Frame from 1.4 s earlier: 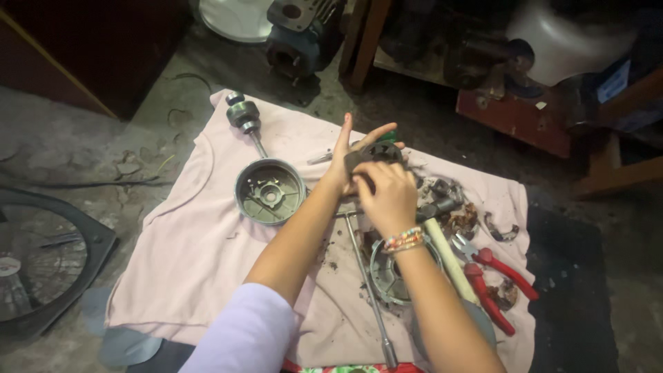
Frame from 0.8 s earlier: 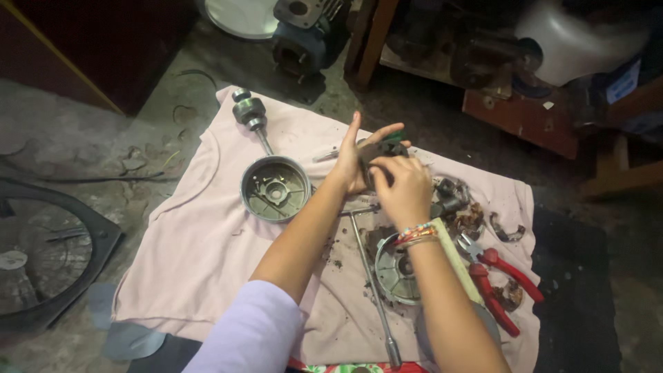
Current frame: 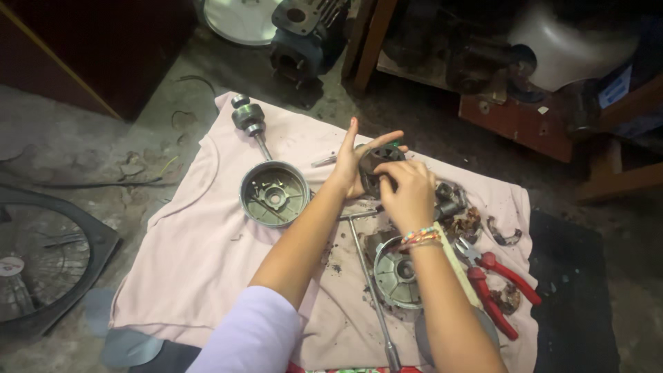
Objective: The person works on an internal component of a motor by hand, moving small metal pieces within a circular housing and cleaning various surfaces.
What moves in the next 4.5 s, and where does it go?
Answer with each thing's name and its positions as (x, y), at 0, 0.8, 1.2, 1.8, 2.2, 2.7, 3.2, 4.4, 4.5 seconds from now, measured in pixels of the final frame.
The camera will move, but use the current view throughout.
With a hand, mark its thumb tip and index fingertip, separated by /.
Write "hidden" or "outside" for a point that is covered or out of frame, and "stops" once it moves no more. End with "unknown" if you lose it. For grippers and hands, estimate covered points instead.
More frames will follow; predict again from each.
right hand: (382, 178)/(377, 173) (385, 175)/(379, 172) (375, 183)/(371, 180) (385, 177)/(378, 176) (381, 176)/(375, 175) (387, 175)/(382, 173) (391, 170)/(386, 166) (375, 177)/(375, 174) (388, 168)/(388, 164)

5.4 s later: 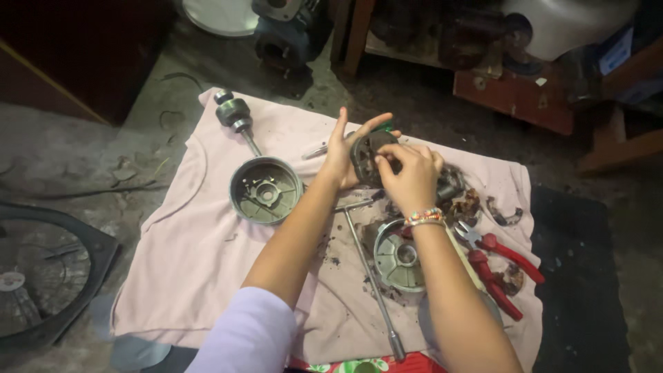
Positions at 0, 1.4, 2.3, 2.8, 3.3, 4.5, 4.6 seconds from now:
small dark piece of sandpaper: (377, 151) hidden (357, 142) (367, 143) (373, 140) (378, 137) (381, 138)
left hand: (338, 106)/(390, 114) (335, 108)/(389, 116) (340, 110)/(392, 125) (343, 111)/(394, 129) (341, 107)/(393, 122) stops
right hand: (377, 158)/(379, 156) (365, 176)/(364, 171) (369, 162)/(368, 153) (377, 155)/(376, 147) (387, 145)/(381, 140) stops

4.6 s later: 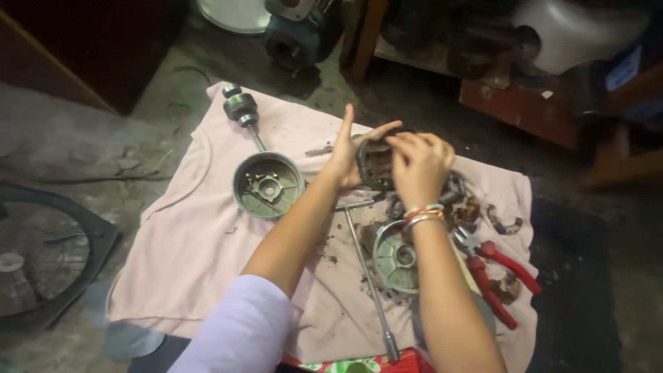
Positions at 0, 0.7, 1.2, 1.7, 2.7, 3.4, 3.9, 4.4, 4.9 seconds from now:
small dark piece of sandpaper: (385, 138) (376, 138) (386, 134) (370, 140) (384, 139) (375, 141) (376, 145) (387, 135) (387, 127)
left hand: (344, 104)/(401, 123) (344, 104)/(398, 121) (342, 103)/(400, 122) (339, 108)/(398, 122) (336, 107)/(399, 122) (333, 106)/(396, 121) (339, 108)/(402, 123) (337, 108)/(398, 125) (339, 111)/(389, 134)
right hand: (395, 147)/(390, 141) (390, 159)/(374, 145) (402, 155)/(386, 136) (384, 161)/(367, 149) (409, 153)/(390, 137) (388, 162)/(374, 148) (389, 168)/(375, 151) (401, 154)/(390, 136) (396, 156)/(391, 132)

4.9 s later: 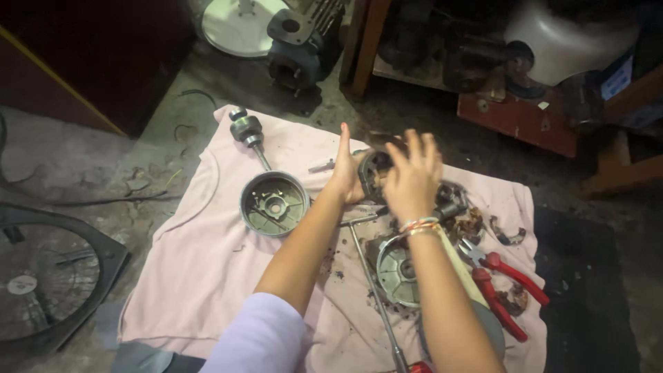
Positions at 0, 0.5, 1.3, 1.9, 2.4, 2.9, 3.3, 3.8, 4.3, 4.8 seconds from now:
small dark piece of sandpaper: (385, 142) (396, 150) (388, 154) (371, 158) (367, 158) (388, 155) (384, 154) (372, 160) (383, 151) (364, 161)
left hand: (339, 128)/(388, 149) (341, 124)/(396, 140) (344, 125)/(395, 138) (344, 126)/(399, 138) (340, 125)/(395, 138) (344, 126)/(394, 138) (340, 125)/(392, 138) (343, 124)/(395, 138) (342, 118)/(399, 132) (339, 125)/(394, 136)
right hand: (395, 169)/(390, 147) (404, 174)/(394, 159) (390, 163)/(390, 158) (377, 169)/(377, 164) (376, 166)/(376, 160) (395, 161)/(392, 156) (390, 162)/(388, 158) (379, 167)/(376, 161) (386, 160)/(387, 154) (373, 174)/(373, 167)

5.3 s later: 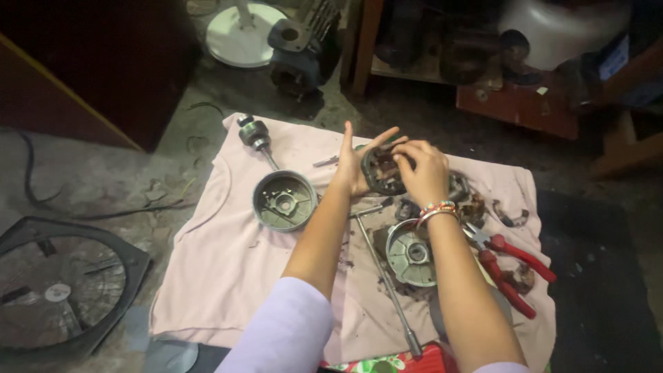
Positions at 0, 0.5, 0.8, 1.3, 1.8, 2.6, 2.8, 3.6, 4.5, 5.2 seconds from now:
small dark piece of sandpaper: (394, 146) (378, 153) (386, 148) (389, 146) (390, 143) (370, 153) (389, 145) (370, 152) (374, 145) (367, 150)
right hand: (397, 157)/(398, 151) (384, 162)/(385, 158) (390, 159)/(389, 155) (390, 154)/(388, 151) (392, 152)/(391, 149) (379, 160)/(378, 155) (394, 152)/(393, 150) (379, 160)/(377, 159) (383, 155)/(380, 152) (377, 159)/(374, 157)

